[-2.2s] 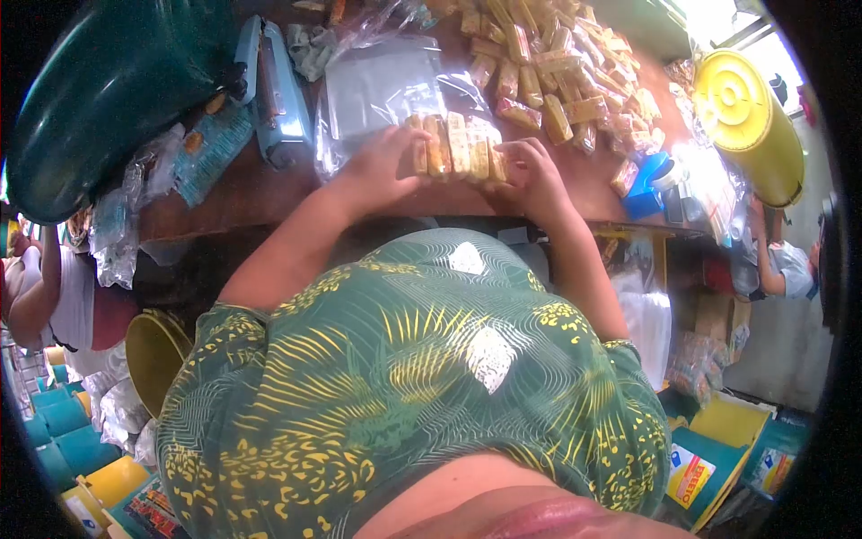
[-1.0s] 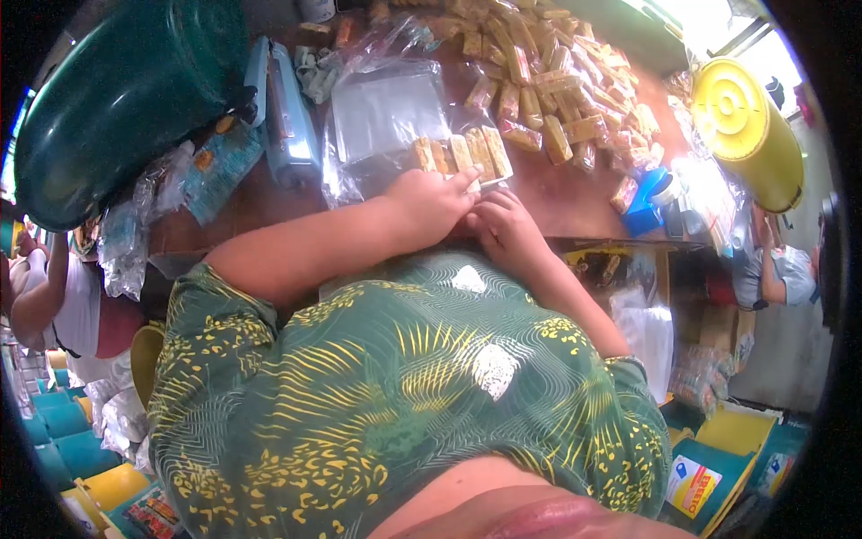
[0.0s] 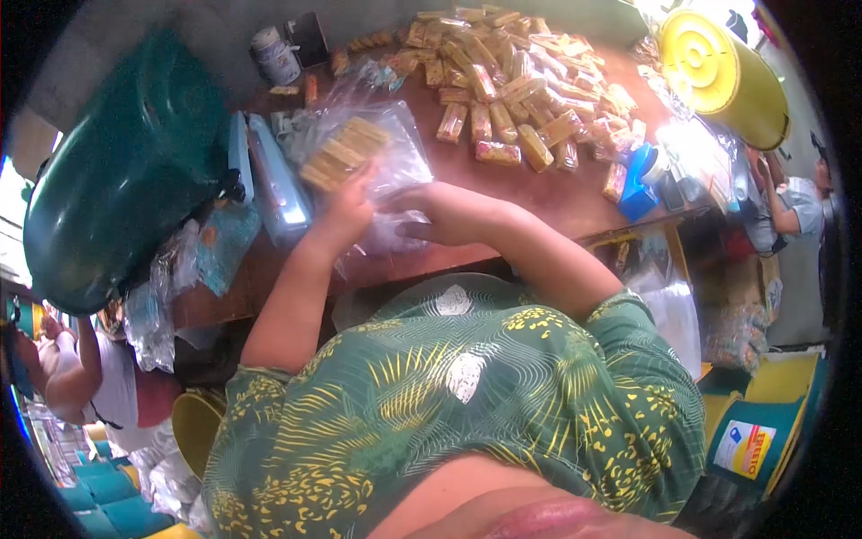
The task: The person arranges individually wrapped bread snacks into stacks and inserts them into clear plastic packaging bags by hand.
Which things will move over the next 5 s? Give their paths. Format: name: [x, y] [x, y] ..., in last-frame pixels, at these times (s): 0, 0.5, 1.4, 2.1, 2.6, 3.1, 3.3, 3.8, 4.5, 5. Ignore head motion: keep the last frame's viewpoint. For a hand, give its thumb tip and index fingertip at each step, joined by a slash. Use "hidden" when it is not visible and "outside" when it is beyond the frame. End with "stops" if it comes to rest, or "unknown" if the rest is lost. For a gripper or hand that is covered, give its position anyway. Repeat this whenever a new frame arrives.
clear plastic bag: [366, 172] [346, 163] stops
stack of wrapped bread snacks: [345, 154] [324, 144] stops
stack of wrapped bread snacks: hidden hidden hidden hidden hidden hidden hidden [507, 201] [476, 177] [482, 194]
red-wrapped bread snack: [498, 154] [500, 156] [465, 213] [462, 218] [443, 152] stops
left hand: [363, 193]/[371, 158] [482, 177]/[493, 149] [467, 235]/[463, 220] [460, 237]/[457, 224] [438, 158]/[434, 141] [457, 97]/[443, 72] [458, 94]/[436, 72] [456, 196]/[463, 156] [479, 201]/[461, 161] [472, 213]/[462, 156]
right hand: [405, 225]/[387, 215] [554, 189]/[559, 175] [467, 192]/[472, 182] [510, 182]/[512, 167] [526, 193]/[530, 171] [530, 190]/[534, 166] [529, 190]/[534, 166] [517, 221]/[523, 193] [492, 166]/[488, 130] [515, 149]/[515, 140]

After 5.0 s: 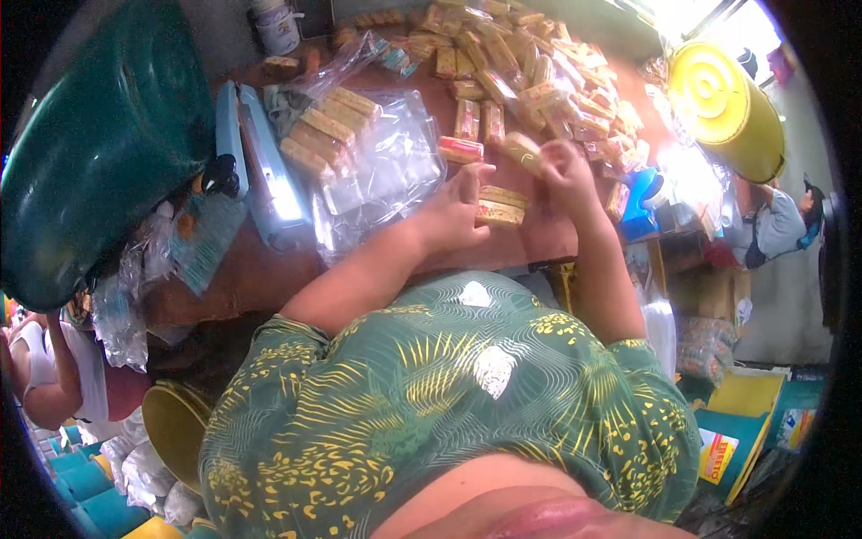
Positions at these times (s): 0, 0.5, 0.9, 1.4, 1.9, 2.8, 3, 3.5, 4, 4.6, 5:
clear plastic bag: [357, 159] [357, 159] [357, 159] [357, 159] [357, 159] [357, 159] [357, 159] [353, 159] [372, 180] [379, 183] [363, 184]
stack of wrapped bread snacks: [330, 132] [330, 132] [330, 132] [330, 132] [330, 132] [330, 132] [330, 132] [330, 132] [355, 160] [354, 160] [345, 175]
stack of wrapped bread snacks: [501, 206] [502, 212] [504, 211] [505, 210] [506, 209] [508, 214] [502, 208] [500, 203] [440, 213] [435, 218] [435, 229]
left hand: [488, 224]/[486, 163] [490, 241]/[495, 168] [491, 239]/[496, 170] [490, 240]/[495, 171] [497, 241]/[492, 172] [495, 249]/[501, 170] [494, 231]/[500, 167] [386, 195]/[401, 167] [403, 235]/[402, 196] [396, 229]/[382, 209] [426, 187]/[421, 164]
right hand: [539, 162]/[538, 152] [496, 140]/[499, 130] [542, 100]/[541, 89] [512, 170]/[520, 157] [496, 125]/[503, 113] [505, 262]/[514, 191] [498, 254]/[513, 185] [499, 236]/[516, 178] [447, 241]/[453, 180] [438, 245]/[447, 186] [427, 254]/[425, 195]

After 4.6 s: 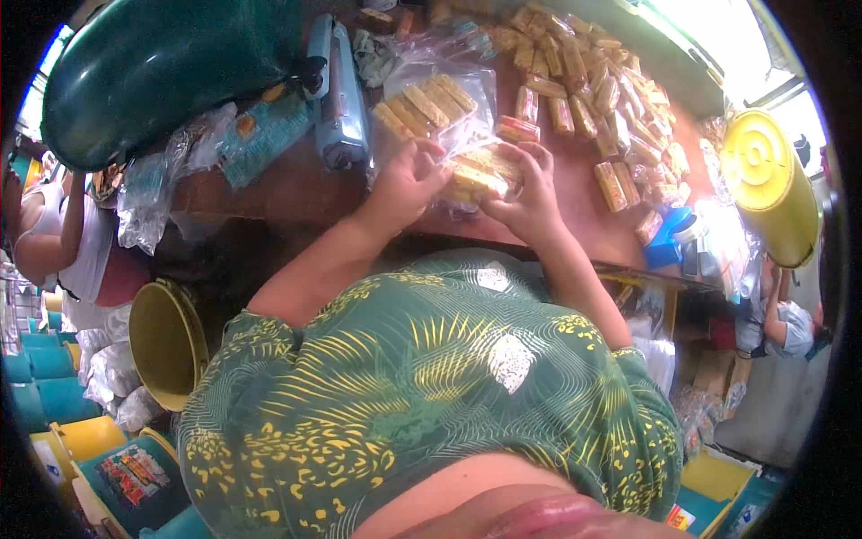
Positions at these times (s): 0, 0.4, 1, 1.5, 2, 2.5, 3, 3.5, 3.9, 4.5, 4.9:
clear plastic bag: [442, 132] [429, 126] [467, 138] [451, 149] [453, 147] [562, 103] [566, 176] [565, 185] [566, 187] [542, 190] [569, 168]
stack of wrapped bread snacks: [424, 109] [413, 118] [431, 121] [419, 130] [422, 130] [545, 126] [550, 208] [549, 203] [546, 213] [521, 227] [549, 199]
stack of wrapped bread snacks: [485, 174] [483, 181] [491, 145] [470, 161] [477, 159] [577, 102] [577, 175] [588, 174] [586, 183] [564, 181] [592, 163]
left hand: [447, 172]/[440, 152] [485, 141]/[485, 121] [539, 227]/[549, 220] [528, 220]/[542, 207] [532, 253]/[540, 234] [547, 82]/[530, 60] [552, 195]/[555, 147] [591, 144]/[598, 128] [609, 165]/[608, 145] [594, 135]/[588, 121] [585, 97]/[582, 72]
right hand: [481, 199]/[503, 149] [468, 204]/[483, 146] [513, 176]/[506, 155] [496, 207]/[496, 185] [510, 208]/[504, 187] [646, 126]/[647, 123] [584, 216]/[606, 172] [623, 178]/[618, 170] [630, 152]/[619, 148] [591, 139]/[574, 126] [608, 132]/[608, 138]

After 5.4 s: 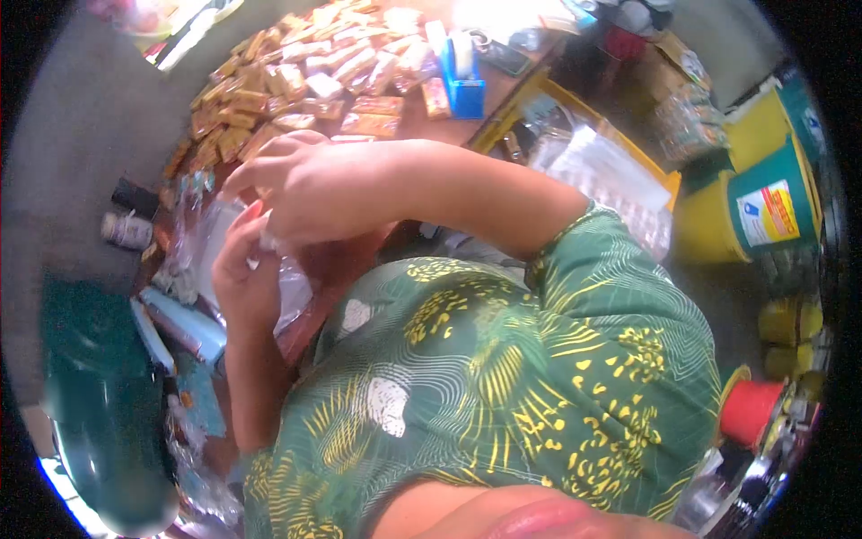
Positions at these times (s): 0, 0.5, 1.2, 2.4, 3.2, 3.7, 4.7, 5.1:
clear plastic bag: [285, 240] [275, 223] [273, 231] [282, 200] [327, 206] [333, 205] [334, 196] [337, 193]
stack of wrapped bread snacks: hidden hidden [289, 264] [293, 229] [329, 233] [332, 229] [336, 222] [341, 216]
stack of wrapped bread snacks: hidden hidden hidden [280, 181] [333, 188] [338, 188] [334, 175] [337, 173]
left hand: [278, 236]/[274, 213] [265, 225]/[252, 201] [248, 204]/[240, 195] [248, 184]/[252, 195] [301, 177]/[301, 183] [303, 182]/[298, 192] [294, 177]/[290, 189] [293, 168]/[291, 179]
right hand: [291, 238]/[271, 234] [285, 210]/[265, 189] [265, 197]/[250, 181] [363, 99]/[373, 79] [477, 88]/[484, 96] [458, 71]/[461, 73] [463, 76]/[464, 85] [481, 103]/[479, 106]

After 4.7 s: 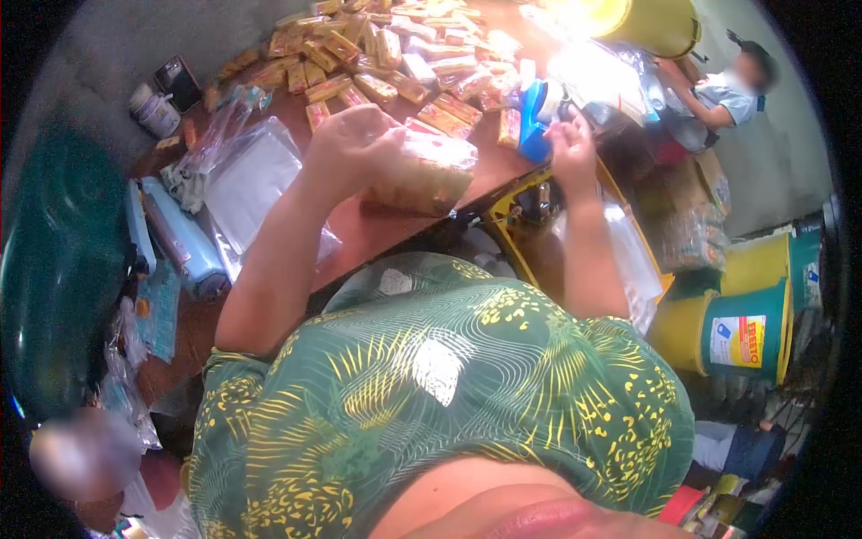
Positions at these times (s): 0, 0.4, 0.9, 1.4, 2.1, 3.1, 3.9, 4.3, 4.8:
clear plastic bag: [424, 170] [427, 169] [415, 174] [426, 171] [421, 167] [407, 167] [638, 231] hidden hidden
stack of wrapped bread snacks: [434, 152] [435, 152] [424, 161] [436, 158] [429, 150] [400, 158] [639, 229] hidden hidden
left hand: [396, 135]/[386, 144] [399, 127]/[392, 136] [405, 131]/[397, 139] [395, 140]/[388, 139] [380, 109]/[393, 122] [419, 175]/[426, 159] [358, 201]/[360, 186] [262, 216]/[249, 213] [271, 214]/[267, 216]
right hand: [552, 124]/[547, 131] [548, 150]/[543, 152] [457, 162]/[476, 150] [476, 162]/[476, 161] [552, 149]/[556, 158] [444, 173]/[435, 124] [627, 240]/[629, 243] [545, 152]/[550, 148] [314, 238]/[300, 226]

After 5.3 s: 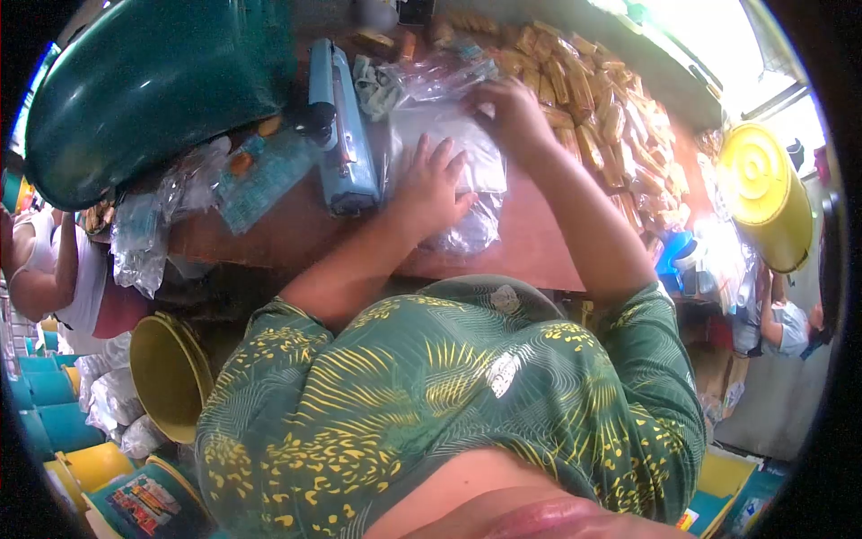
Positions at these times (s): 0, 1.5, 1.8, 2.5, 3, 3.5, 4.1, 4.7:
clear plastic bag: [442, 141] [368, 50] [387, 90] [423, 120] [426, 128] [431, 124] [435, 126] [494, 158]
stack of wrapped bread snacks: hidden hidden hidden [554, 130] [530, 134] [527, 106] [512, 59] [537, 205]
left hand: [471, 197]/[464, 152] [460, 161]/[432, 115] [445, 159]/[425, 123] [445, 164]/[432, 131] [451, 171]/[441, 143] [450, 175]/[441, 148] [455, 177]/[447, 152] [523, 231]/[505, 188]
right hand: [467, 108]/[467, 102] [581, 145]/[587, 144] [563, 165]/[577, 162] [571, 124]/[570, 111] [548, 149]/[548, 133] [541, 114]/[543, 94] [512, 63]/[532, 52] [528, 229]/[556, 209]

